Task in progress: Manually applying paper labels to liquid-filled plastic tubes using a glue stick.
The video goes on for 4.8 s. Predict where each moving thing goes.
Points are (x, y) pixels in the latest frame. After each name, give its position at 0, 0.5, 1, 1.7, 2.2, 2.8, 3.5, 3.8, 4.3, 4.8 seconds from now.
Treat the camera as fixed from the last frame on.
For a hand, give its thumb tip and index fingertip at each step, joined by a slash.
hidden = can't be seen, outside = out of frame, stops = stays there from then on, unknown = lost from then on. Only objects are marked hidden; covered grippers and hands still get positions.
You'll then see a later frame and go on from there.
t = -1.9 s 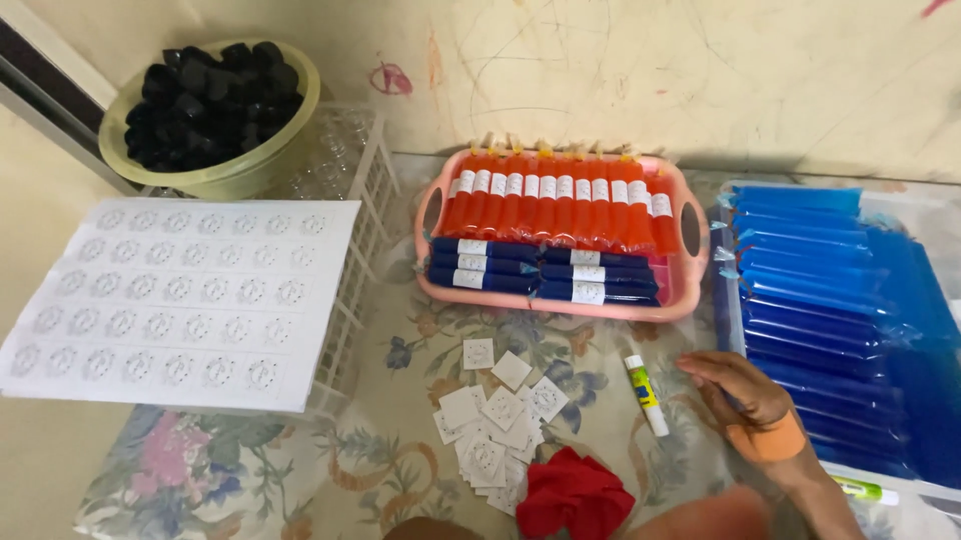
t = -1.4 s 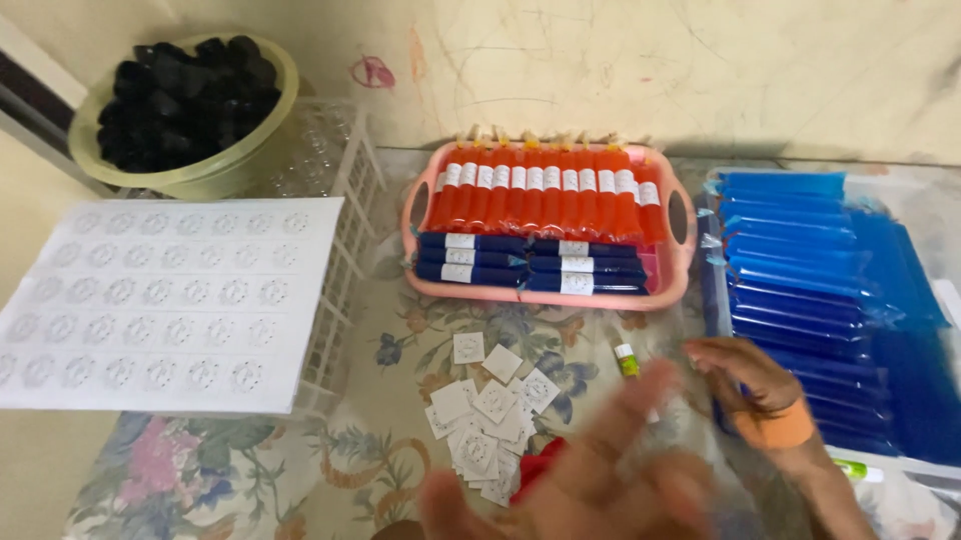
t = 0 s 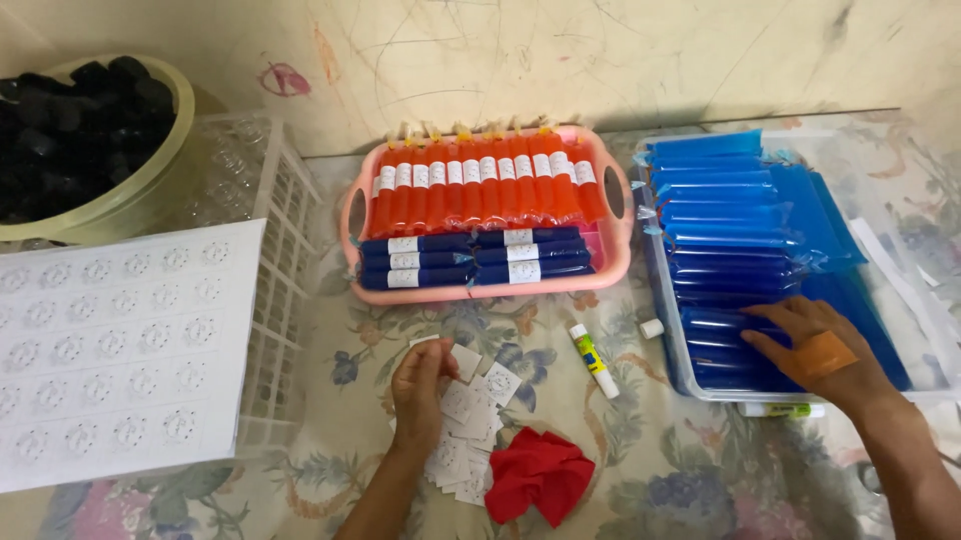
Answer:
blue liquid-filled plastic tube: (728, 320) (761, 305) (761, 298) (743, 318) (646, 341) (448, 379) (451, 370) (468, 390) stops
red cloth: (538, 476) (538, 476) (538, 476) (538, 476) (538, 476) (538, 476) (535, 401) (432, 348) (419, 351) (436, 340)
left hand: (437, 349)/(451, 344) (426, 349)/(445, 346) (429, 347)/(436, 338) (433, 350)/(431, 338) (487, 380)/(506, 358) (426, 351)/(460, 333) (430, 336)/(458, 337) (445, 347)/(476, 344) (443, 348)/(476, 348) (455, 356)/(475, 362)
right hand: (750, 336)/(748, 311) (775, 318)/(772, 303) (781, 313)/(777, 306) (761, 328)/(746, 306) (660, 345)/(649, 320) (482, 413)/(464, 378) (561, 393)/(528, 363) (463, 352)/(444, 326) (457, 359)/(421, 340) (461, 351)/(446, 332)

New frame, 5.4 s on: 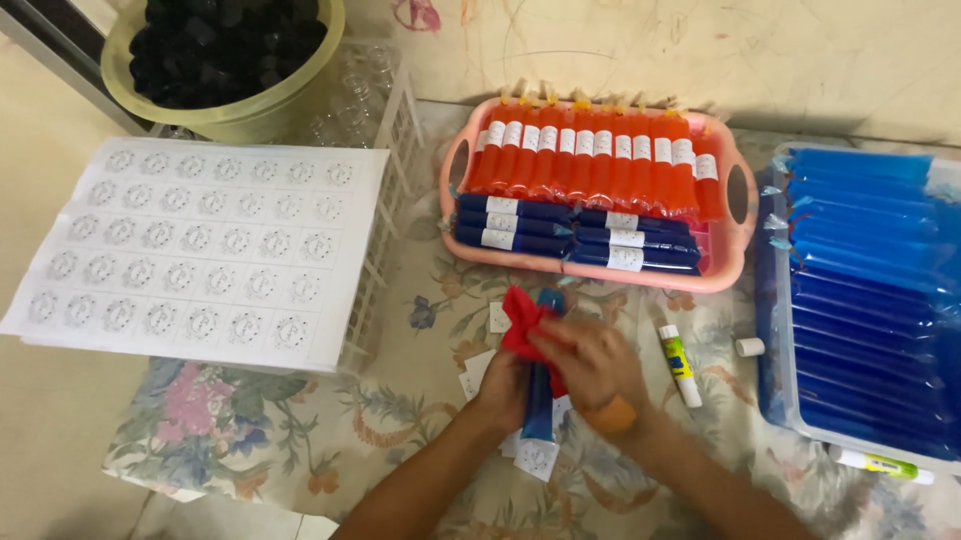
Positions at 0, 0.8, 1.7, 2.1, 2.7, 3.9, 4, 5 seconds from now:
blue liquid-filled plastic tube: (542, 368) (623, 370) (671, 369) stops
red cloth: (527, 328) (625, 466) stops
small square white paper label: (577, 365) (577, 365) (577, 365) (581, 367) (668, 267) (682, 345) (682, 345) (666, 290)
left hand: (528, 310)/(561, 300) (583, 314)/(612, 300) (580, 333)/(596, 312) (579, 380)/(581, 353) (663, 273)/(654, 261) (657, 312)/(679, 339) (655, 310)/(677, 337) (652, 292)/(645, 282)
right hand: (556, 356)/(536, 336) (586, 396)/(598, 349) (639, 353)/(645, 332) (675, 348)/(677, 329) (662, 285)/(665, 268) (698, 331)/(706, 337) (700, 332)/(708, 338) (694, 329)/(700, 321)

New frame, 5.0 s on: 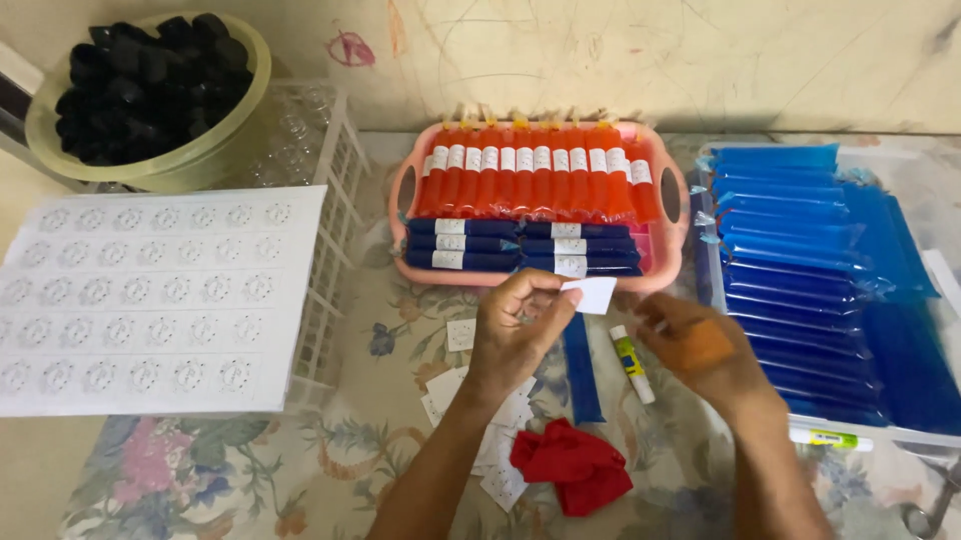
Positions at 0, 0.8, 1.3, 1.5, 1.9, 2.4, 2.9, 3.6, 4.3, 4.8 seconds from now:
uncapped yellow and white glue stick: (632, 363) (695, 341) (701, 329) (673, 346) (693, 327) (672, 336) (671, 320) (659, 321) (648, 320) (648, 320)
small square white paper label: (590, 294) (606, 308) (620, 309) (611, 308) (618, 305) (616, 301) (606, 286) (595, 283) (601, 276) (619, 285)
left hand: (579, 297)/(573, 288) (598, 318)/(618, 282) (608, 321)/(627, 277) (611, 322)/(636, 280) (612, 318)/(630, 273) (616, 317)/(635, 276) (596, 304)/(608, 265) (583, 297)/(600, 266) (540, 279)/(598, 253) (562, 289)/(621, 266)
right hand: (632, 328)/(639, 318) (666, 354)/(705, 327) (670, 343)/(713, 320) (646, 362)/(682, 336) (662, 339)/(701, 319) (647, 345)/(685, 324) (651, 323)/(688, 305) (638, 333)/(662, 312) (628, 329)/(652, 309) (630, 329)/(651, 310)

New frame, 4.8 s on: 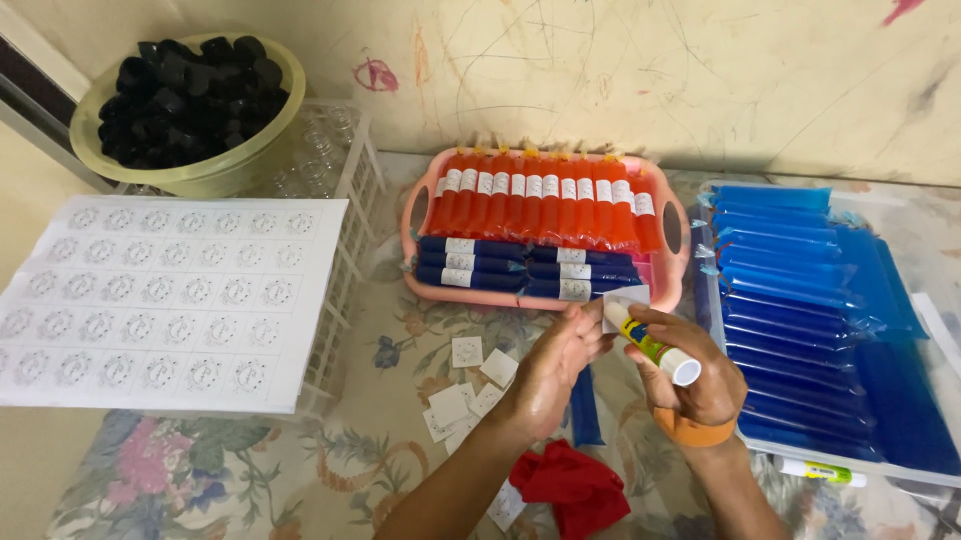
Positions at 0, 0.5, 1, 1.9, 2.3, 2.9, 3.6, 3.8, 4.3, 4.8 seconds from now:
uncapped yellow and white glue stick: (650, 342) (644, 340) (628, 343) (631, 355) (621, 348) (636, 347) (668, 333) (687, 334) (685, 339) (654, 350)
small square white paper label: (625, 306) (619, 301) (605, 297) (580, 286) (588, 291) (593, 298) (607, 308) stops
left hand: (571, 307)/(626, 290) (561, 303)/(622, 288) (580, 309)/(607, 293) (558, 299)/(578, 276) (566, 304)/(587, 287) (572, 310)/(592, 292) (586, 314)/(606, 297) (582, 313)/(601, 294) (585, 314)/(603, 294) (586, 315)/(610, 304)
right hand: (633, 350)/(653, 332) (628, 348)/(652, 332) (613, 357)/(634, 336) (610, 366)/(629, 346) (610, 356)/(620, 338) (620, 358)/(637, 337) (651, 337)/(674, 324) (662, 339)/(688, 321) (661, 342)/(687, 323) (632, 359)/(653, 337)

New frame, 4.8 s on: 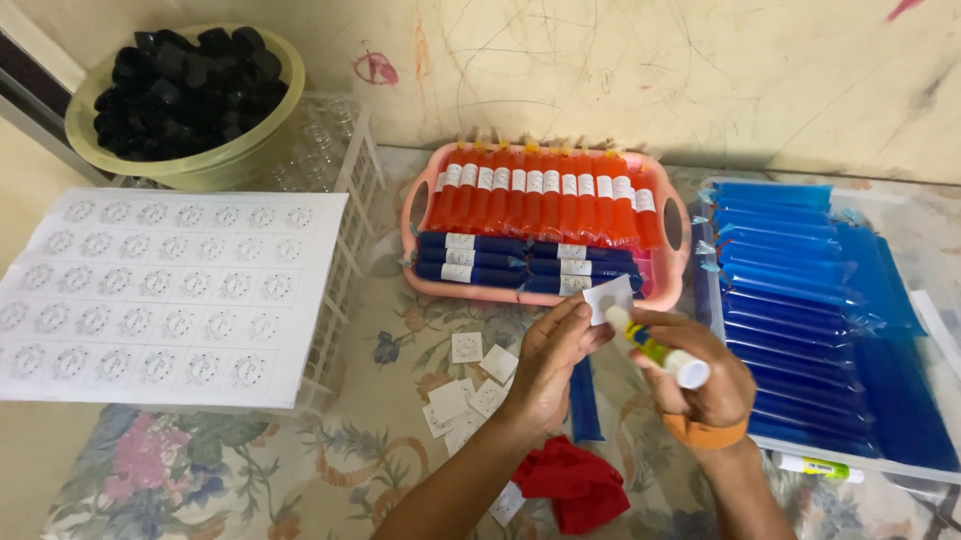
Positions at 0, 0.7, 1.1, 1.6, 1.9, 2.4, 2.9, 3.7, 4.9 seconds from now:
uncapped yellow and white glue stick: (656, 347) (658, 339) (650, 343) (635, 347) (639, 343) (654, 339) (672, 329) (647, 358) (644, 389)
small square white paper label: (607, 299) (625, 315) (624, 304) (613, 297) (611, 298) (622, 310) (621, 312) (582, 286) (605, 351)
left hand: (588, 310)/(611, 299) (567, 305)/(639, 301) (563, 302)/(634, 294) (551, 295)/(619, 285) (552, 294)/(620, 281) (609, 327)/(633, 303) (601, 322)/(623, 296) (563, 295)/(572, 257) (598, 338)/(639, 299)
right hand: (634, 355)/(655, 333) (637, 351)/(655, 330) (633, 352)/(651, 330) (618, 358)/(638, 333) (623, 356)/(641, 334) (638, 353)/(659, 330) (654, 330)/(678, 318) (621, 357)/(647, 343) (622, 340)/(613, 324)

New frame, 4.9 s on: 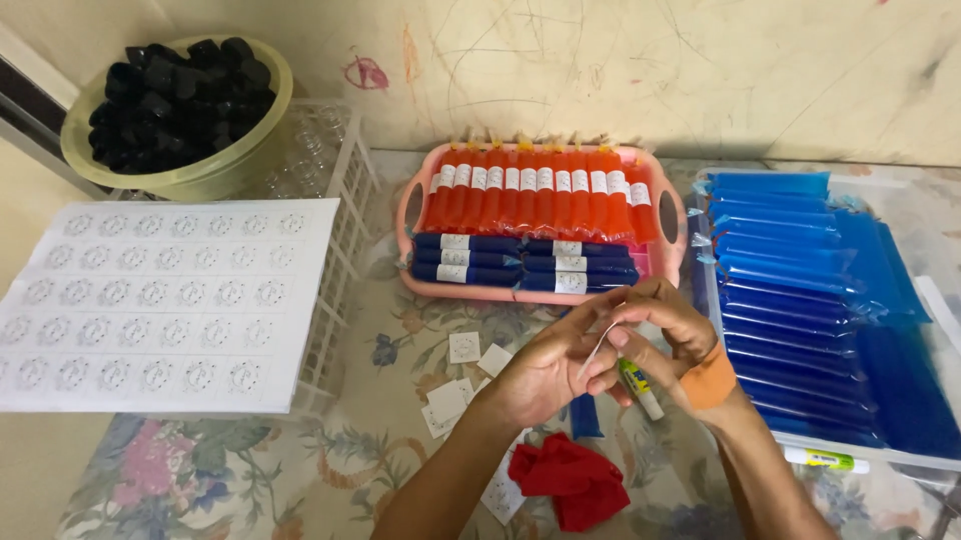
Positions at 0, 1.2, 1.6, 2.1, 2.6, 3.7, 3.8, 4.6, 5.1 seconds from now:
blue liquid-filled plastic tube: (581, 393) (581, 393) (581, 393) (581, 393) (581, 393) (581, 369) (580, 369) (587, 370) (629, 346)
small square white paper label: (599, 348) (582, 357) (581, 357) (580, 356) (576, 357) (575, 353) (576, 352) (581, 347) hidden
left hand: (592, 335)/(633, 294) (573, 351)/(560, 362) (572, 352)/(562, 360) (570, 353)/(563, 359) (569, 354)/(562, 357) (577, 364)/(566, 360) (577, 363)/(567, 361) (565, 350)/(566, 355) (590, 354)/(607, 312)
right hand: (616, 336)/(607, 320) (590, 348)/(599, 350) (591, 346)/(599, 350) (591, 348)/(603, 352) (589, 353)/(599, 352) (580, 356)/(587, 353) (573, 359)/(585, 351) (581, 358)/(576, 350) (637, 342)/(602, 333)

